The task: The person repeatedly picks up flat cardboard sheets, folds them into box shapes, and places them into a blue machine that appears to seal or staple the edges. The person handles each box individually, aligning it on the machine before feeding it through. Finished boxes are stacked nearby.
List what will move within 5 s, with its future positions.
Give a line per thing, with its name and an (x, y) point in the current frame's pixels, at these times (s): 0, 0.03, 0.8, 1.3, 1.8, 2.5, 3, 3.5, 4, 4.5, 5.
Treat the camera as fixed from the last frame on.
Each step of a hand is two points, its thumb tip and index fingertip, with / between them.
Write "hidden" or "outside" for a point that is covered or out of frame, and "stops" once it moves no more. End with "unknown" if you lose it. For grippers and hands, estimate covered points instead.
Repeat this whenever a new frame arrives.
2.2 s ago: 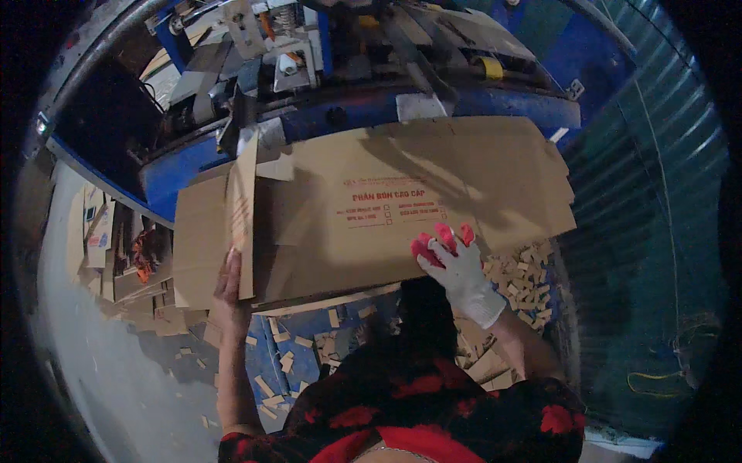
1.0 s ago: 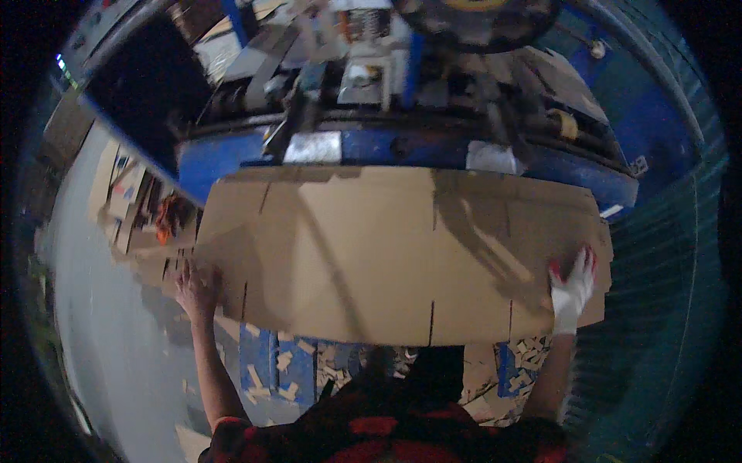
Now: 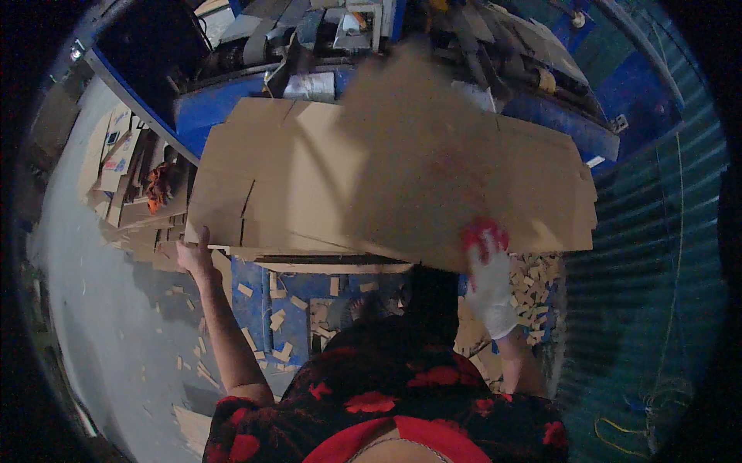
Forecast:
brown cardboard box blank with red print: (354, 185) (353, 182) (381, 142) (392, 69) hidden hidden hidden hidden hidden hidden hidden
brown cardboard box blank with red print: hidden hidden (394, 206) (394, 206) (377, 186) (374, 191) (364, 165) (382, 72) hidden hidden hidden
brown cardboard box blank with red print: hidden hidden hidden hidden hidden hidden (389, 184) (389, 184) (389, 184) (403, 218) (388, 202)
left hand: (205, 227)/(191, 230) (207, 228)/(194, 232) (294, 177)/(294, 141) (305, 87)/(311, 62) (218, 196)/(202, 189) (198, 238)/(173, 221) (292, 203)/(287, 161) (299, 85)/(301, 64) (246, 160)/(237, 146) (202, 241)/(174, 233) (270, 239)/(273, 207)
right hand: (475, 273)/(478, 242) (466, 273)/(459, 240) (477, 202)/(460, 176) (468, 96)/(453, 82) (527, 178)/(540, 156) (569, 259)/(589, 252) (485, 218)/(464, 196) (470, 98)/(454, 81) (520, 153)/(532, 133) (562, 278)/(580, 282) (462, 285)/(454, 257)

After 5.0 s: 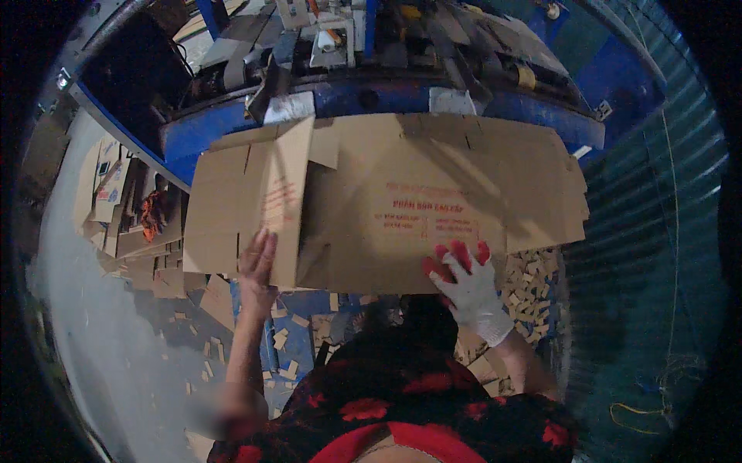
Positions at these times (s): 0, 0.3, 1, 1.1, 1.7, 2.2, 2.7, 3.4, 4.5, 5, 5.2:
brown cardboard box blank with red print: (377, 220) (375, 162) (381, 53) (396, 40) hidden hidden hidden hidden hidden hidden hidden
brown cardboard box blank with red print: hidden (382, 232) (382, 232) (382, 232) (377, 225) (384, 214) (369, 148) (398, 44) hidden hidden hidden
brown cardboard box blank with red print: hidden hidden hidden hidden hidden hidden (381, 226) (381, 226) (372, 213) (373, 150) (369, 122)
left hand: (264, 265)/(265, 234) (283, 204)/(278, 168) (305, 81)/(304, 60) (299, 104)/(300, 78) (206, 277)/(180, 275) (216, 280)/(200, 261) (283, 193)/(279, 159) (296, 103)/(295, 79) (260, 277)/(247, 247) (282, 196)/(280, 153) (286, 155)/(291, 124)
right hand: (458, 294)/(447, 268) (451, 215)/(432, 198) (436, 78)/(422, 63) (450, 90)/(436, 70) (545, 258)/(571, 247) (530, 266)/(557, 247) (448, 196)/(426, 181) (441, 96)/(438, 80) (475, 289)/(475, 263) (451, 196)/(435, 179) (442, 155)/(425, 137)

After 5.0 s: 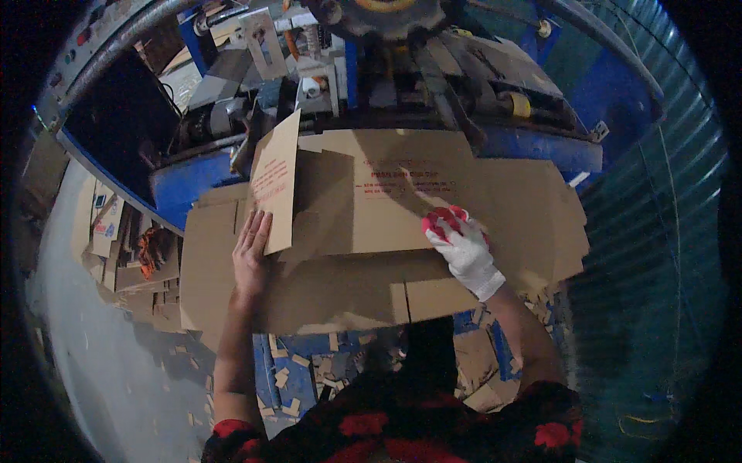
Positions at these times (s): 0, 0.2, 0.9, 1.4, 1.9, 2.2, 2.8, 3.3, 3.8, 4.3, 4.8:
brown cardboard box blank with red print: (365, 197) (361, 166) hidden hidden hidden hidden hidden hidden hidden hidden hidden
brown cardboard box blank with red print: (377, 280) (377, 280) (377, 280) (387, 272) (374, 271) (362, 200) (360, 89) hidden hidden hidden hidden
brown cardboard box blank with red print: hidden hidden hidden hidden hidden (377, 278) (377, 278) (344, 244) (388, 259) (326, 265) (360, 233)
left hand: (273, 255)/(267, 214) (275, 211)/(278, 179) (203, 265)/(189, 255) (193, 316)/(163, 303) (268, 318)/(264, 291) (270, 250)/(264, 217) (290, 134)/(283, 112) (208, 299)/(196, 303) (207, 295)/(188, 291) (219, 307)/(209, 308) (266, 281)/(252, 248)
right hand: (445, 251)/(428, 235) (435, 204)/(417, 188) (505, 236)/(523, 208) (549, 314)/(559, 306) (453, 330)/(435, 315) (445, 254)/(426, 238) (428, 124)/(410, 108) (510, 277)/(524, 252) (554, 300)/(569, 291) (458, 324)/(442, 305) (465, 281)/(448, 264)

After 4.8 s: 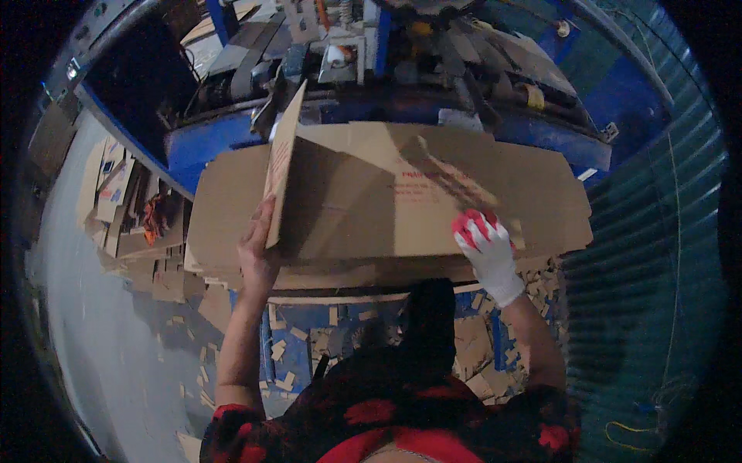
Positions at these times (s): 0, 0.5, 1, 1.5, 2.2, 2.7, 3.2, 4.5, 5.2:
brown cardboard box blank with red print: (377, 194) (391, 105) hidden hidden hidden hidden hidden hidden hidden
left hand: (278, 237)/(269, 200) (293, 123)/(290, 105) (321, 149)/(331, 127) (461, 244)/(480, 220) (458, 248)/(474, 225) (453, 241)/(471, 220) (452, 233)/(470, 214) (340, 321)/(341, 299) (337, 311)/(334, 297)
right hand: (474, 254)/(458, 234) (442, 139)/(423, 122) (509, 153)/(506, 136) (565, 168)/(569, 176) (598, 204)/(599, 210) (594, 243)/(592, 242) (594, 253)/(594, 257) (500, 291)/(511, 280) (493, 286)/(495, 283)

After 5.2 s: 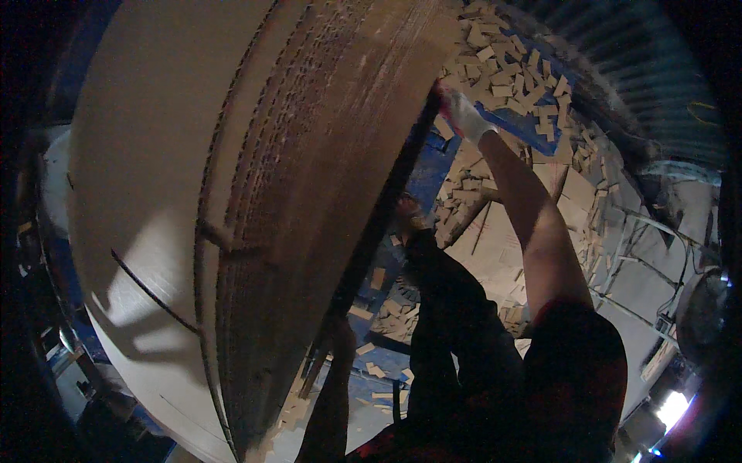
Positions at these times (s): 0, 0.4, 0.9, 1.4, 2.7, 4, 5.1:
bundle of flat cardboard sheets: (380, 214) (387, 254) (373, 374) (208, 418) hidden hidden hidden
brown cardboard box blank with red print: hidden hidden hidden hidden (215, 325) (230, 319) (230, 319)
left hand: (348, 321)/(331, 315) (354, 326)/(346, 315) (361, 404)/(350, 384) (120, 450)/(94, 409) outside outside/(218, 458) (62, 296)/(50, 290)
right hand: (430, 103)/(428, 93) (438, 173)/(436, 134) (417, 346)/(399, 324) unknown

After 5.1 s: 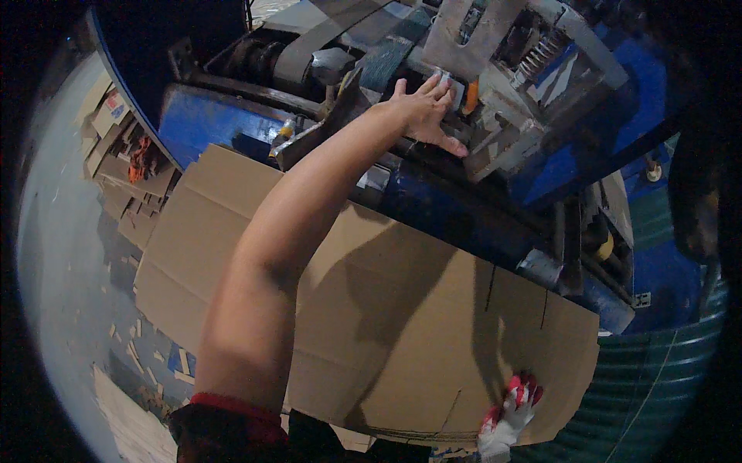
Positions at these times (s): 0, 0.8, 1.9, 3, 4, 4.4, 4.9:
brown cardboard box blank with red print: (388, 330) (388, 330) (385, 321) (396, 309) hidden hidden hidden
brown cardboard box blank with red print: hidden hidden hidden hidden (387, 324) (385, 348) (412, 362)
left hand: (462, 159)/(448, 88) (468, 151)/(457, 87) (171, 295)/(141, 263) (268, 350)/(281, 329) (231, 246)/(214, 211) (173, 304)/(146, 282) (196, 332)/(185, 295)
right hand: (499, 408)/(515, 385) (496, 413)/(514, 388) (481, 442)/(507, 427) (466, 427)/(458, 416) (537, 341)/(554, 320) (513, 440)/(536, 438) (486, 454)/(509, 445)

